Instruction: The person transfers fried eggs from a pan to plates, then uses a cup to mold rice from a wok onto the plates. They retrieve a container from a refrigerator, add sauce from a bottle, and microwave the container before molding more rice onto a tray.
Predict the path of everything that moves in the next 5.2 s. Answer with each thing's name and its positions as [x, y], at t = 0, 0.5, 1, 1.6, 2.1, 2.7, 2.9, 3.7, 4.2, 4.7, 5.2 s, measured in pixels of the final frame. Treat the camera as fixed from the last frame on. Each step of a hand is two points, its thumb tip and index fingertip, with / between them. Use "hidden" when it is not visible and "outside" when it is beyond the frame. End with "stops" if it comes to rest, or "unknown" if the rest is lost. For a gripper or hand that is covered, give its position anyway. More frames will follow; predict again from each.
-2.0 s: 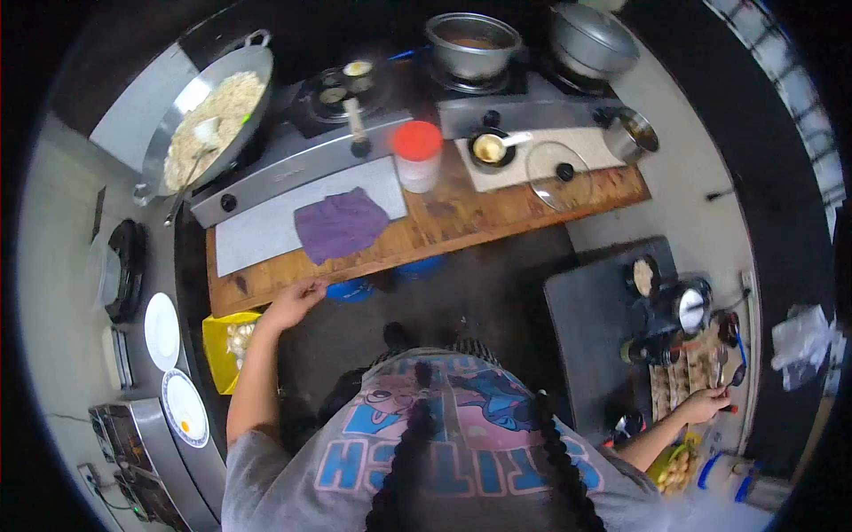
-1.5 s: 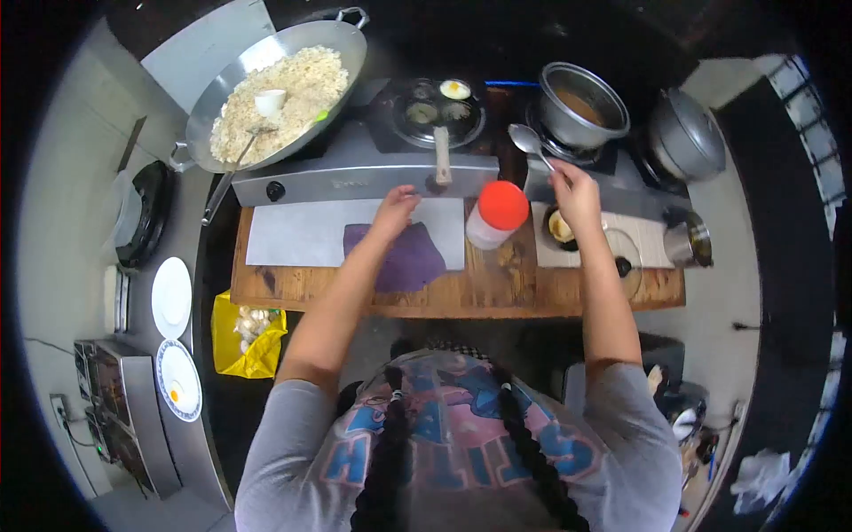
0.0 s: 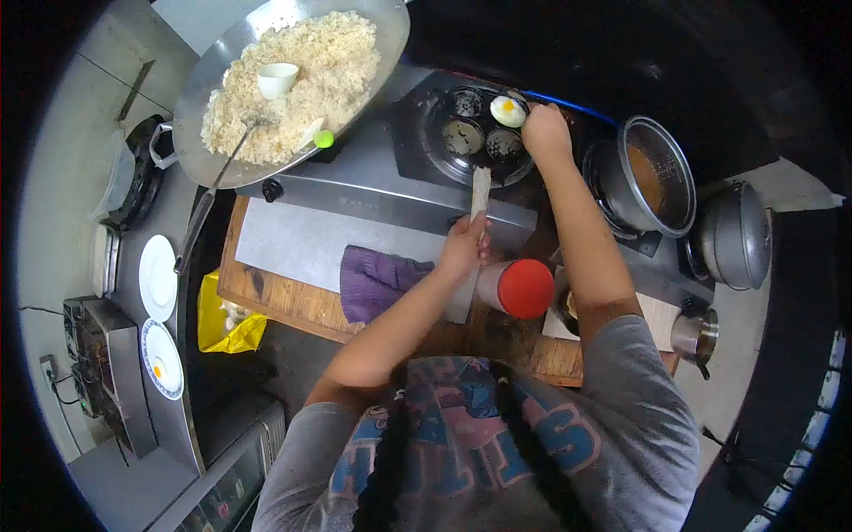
metal spoon: [524, 104] [526, 99] [528, 93] [531, 110] [532, 120] [532, 121] [536, 120] [539, 120] [481, 156] [292, 246] [160, 253]
fried egg: [507, 110] [507, 110] [513, 113] [510, 109] [511, 107] [511, 108] [514, 107] [517, 106] [454, 146] [291, 234] [167, 244]
left hand: [482, 209]/[489, 223] [483, 208]/[486, 222] [478, 207]/[482, 220] [478, 207]/[485, 219] [473, 215]/[478, 225] [310, 330]/[331, 333] [292, 354]/[311, 351] [284, 391]/[299, 386] [256, 395]/[272, 389] [186, 377]/[199, 373] [161, 404]/[172, 400]
right hand: [533, 114]/[531, 112] [551, 97]/[547, 97] [545, 85]/[537, 84] [542, 104]/[540, 103] [544, 121]/[540, 115] [544, 123]/[541, 117] [548, 121]/[543, 115] [551, 118]/[548, 113] [493, 152]/[489, 144] [296, 243]/[293, 234] [159, 248]/[159, 244]

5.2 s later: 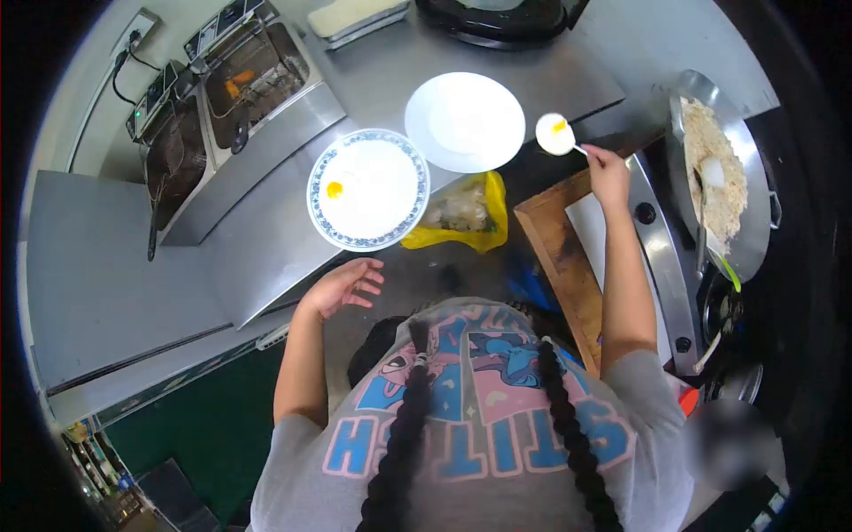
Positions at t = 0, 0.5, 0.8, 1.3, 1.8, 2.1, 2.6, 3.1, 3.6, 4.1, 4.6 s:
metal spoon: [578, 149] [467, 111] [460, 113] [475, 94] [553, 265] [654, 352] [681, 438] outside outside hidden hidden
fried egg: [555, 133] [446, 110] [442, 114] [453, 116] stops
left hand: [365, 260]/[380, 265] [334, 263]/[351, 266] [342, 255]/[358, 259] [356, 250]/[371, 255] [490, 250]/[488, 265] [612, 313]/[602, 324] [681, 394]/[675, 399] [614, 445]/[605, 444] [596, 483]/[588, 482] [570, 469]/[565, 465] [519, 452]/[539, 433]
right hand: [591, 150]/[587, 144] [483, 108]/[476, 107] [479, 114]/[470, 111] [504, 106]/[499, 100] [573, 287]/[568, 281] [650, 375]/[649, 368] [668, 451]/[668, 444] outside outside outside outside

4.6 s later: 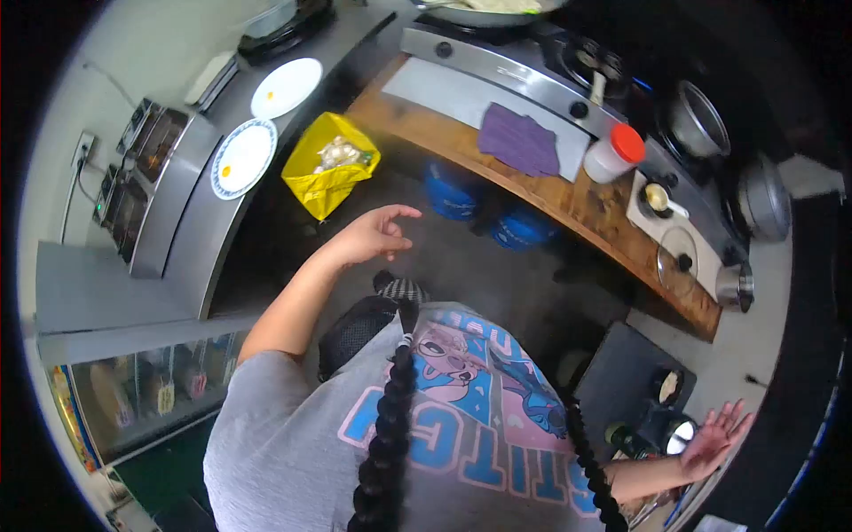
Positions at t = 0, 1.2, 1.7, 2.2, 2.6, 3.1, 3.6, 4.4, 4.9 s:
fried egg: [273, 94] [273, 94] [303, 62] [310, 60] stops
plain white plate: [286, 88] [279, 80] [309, 50] [320, 37] stops
blue-rimmed plate with a fried egg: [244, 158] [243, 155] [255, 123] [263, 109] [271, 75] stops
small white cup: outside outside outside outside outside outside [451, 2] outside outside
white rice paddle with green handle: [507, 14] [507, 14] [507, 14] [507, 14] [507, 14] [498, 15] [497, 18] outside outside
left hand: [406, 246]/[417, 214] [236, 182]/[223, 188] [240, 144]/[228, 149] [247, 124]/[238, 128] [255, 48]/[257, 51] outside outside outside outside
right hand: [732, 444]/[749, 410] [302, 76]/[309, 75] [338, 48]/[340, 50] [358, 57]/[365, 61] [419, 50]/[418, 57] outside outside outside outside

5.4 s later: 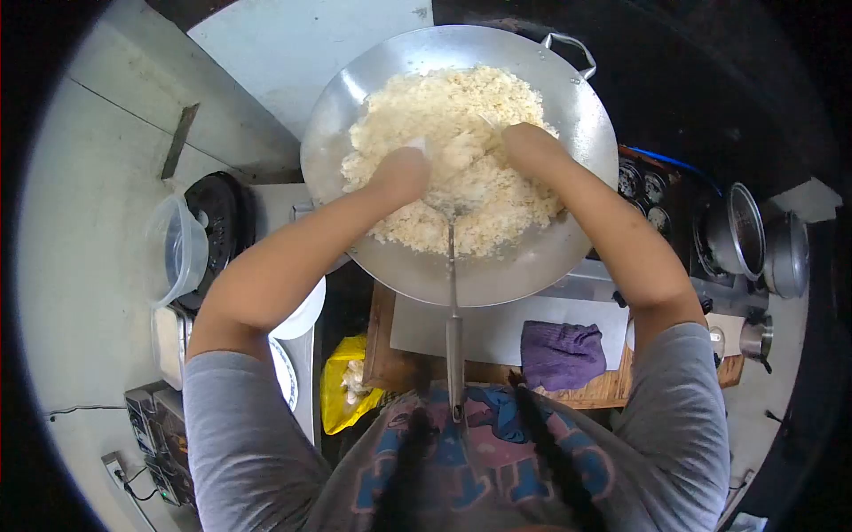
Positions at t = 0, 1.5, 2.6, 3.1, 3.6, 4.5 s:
small white cup: [417, 149] [472, 171] [482, 195] [481, 202] [459, 202] [255, 293]
white rice paddle with green handle: [493, 126] [492, 170] [497, 180] [514, 176] [470, 192] [606, 330]
left hand: [429, 163]/[416, 172] [471, 157]/[461, 158] [473, 181]/[476, 195] [461, 192]/[459, 205] [445, 189]/[444, 205] [217, 332]/[225, 348]
right hand: [513, 150]/[513, 146] [485, 213]/[487, 197] [539, 222]/[525, 203] [546, 207]/[535, 193] [518, 238]/[504, 218] [579, 434]/[549, 381]

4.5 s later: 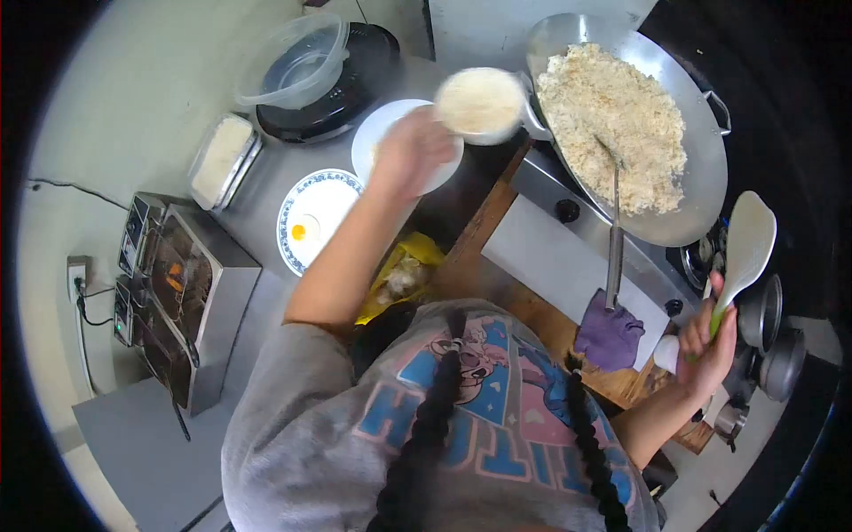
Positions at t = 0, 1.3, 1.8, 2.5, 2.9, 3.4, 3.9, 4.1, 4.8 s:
small white cup: [479, 105] [406, 122] [385, 88] [587, 61] [564, 103] [589, 116] [602, 79] [608, 75] [630, 108]
white rice paddle with green handle: [743, 255] [466, 149] [520, 208] [706, 180] [652, 127] [617, 117] [669, 96] [680, 105] [652, 114]
left hand: [431, 106]/[422, 128] [419, 153]/[417, 151] [390, 110]/[390, 111] [596, 82]/[587, 80] [577, 102]/[569, 97] [594, 97]/[594, 102] [588, 42]/[573, 40] [591, 40]/[577, 40] [629, 96]/[622, 106]
right hand: [738, 304]/[717, 270] [465, 174]/[459, 173] [519, 236]/[512, 233] [712, 215]/[716, 211] [664, 152]/[661, 152] [622, 130]/[617, 131] [691, 131]/[686, 117] [702, 143]/[695, 135] [666, 149]/[657, 131]

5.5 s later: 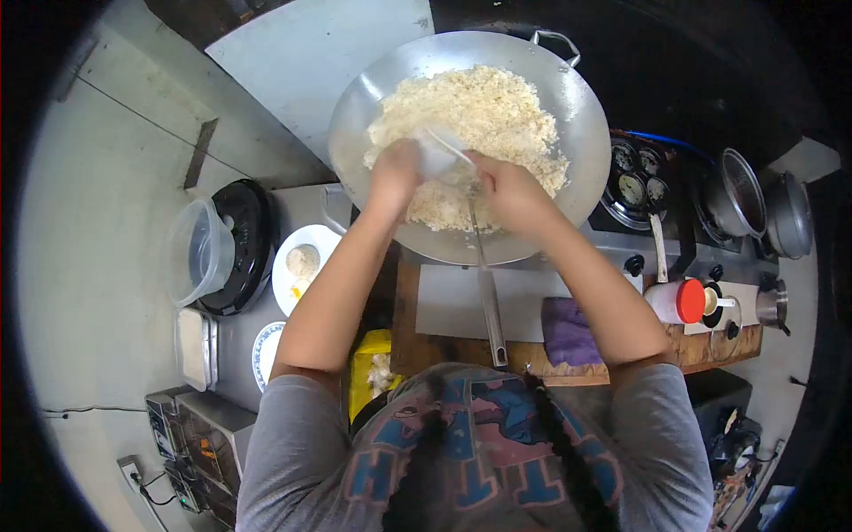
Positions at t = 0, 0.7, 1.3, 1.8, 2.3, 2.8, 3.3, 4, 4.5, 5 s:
small white cup: [437, 153] [422, 162] [400, 182] [285, 344] [259, 355] [251, 355] [286, 254] [409, 228] hidden hidden
white rice paddle with green handle: [453, 146] [433, 162] [493, 183] [493, 276] [380, 347] [485, 319] [555, 235] [523, 254] hidden hidden
left hand: [413, 140]/[418, 154] [403, 152]/[405, 165] [365, 181]/[368, 195] [258, 365]/[265, 355] [276, 367]/[273, 365] [262, 369]/[260, 365] [274, 281]/[283, 275] [393, 392]/[388, 385] outside outside
right hand: [487, 172]/[470, 154] [472, 187]/[454, 166] [525, 187]/[512, 171] [557, 298]/[556, 246] [455, 364]/[457, 316] [542, 344]/[548, 300] [586, 251]/[585, 227] [533, 207]/[530, 177] [314, 524]/[306, 520] outside

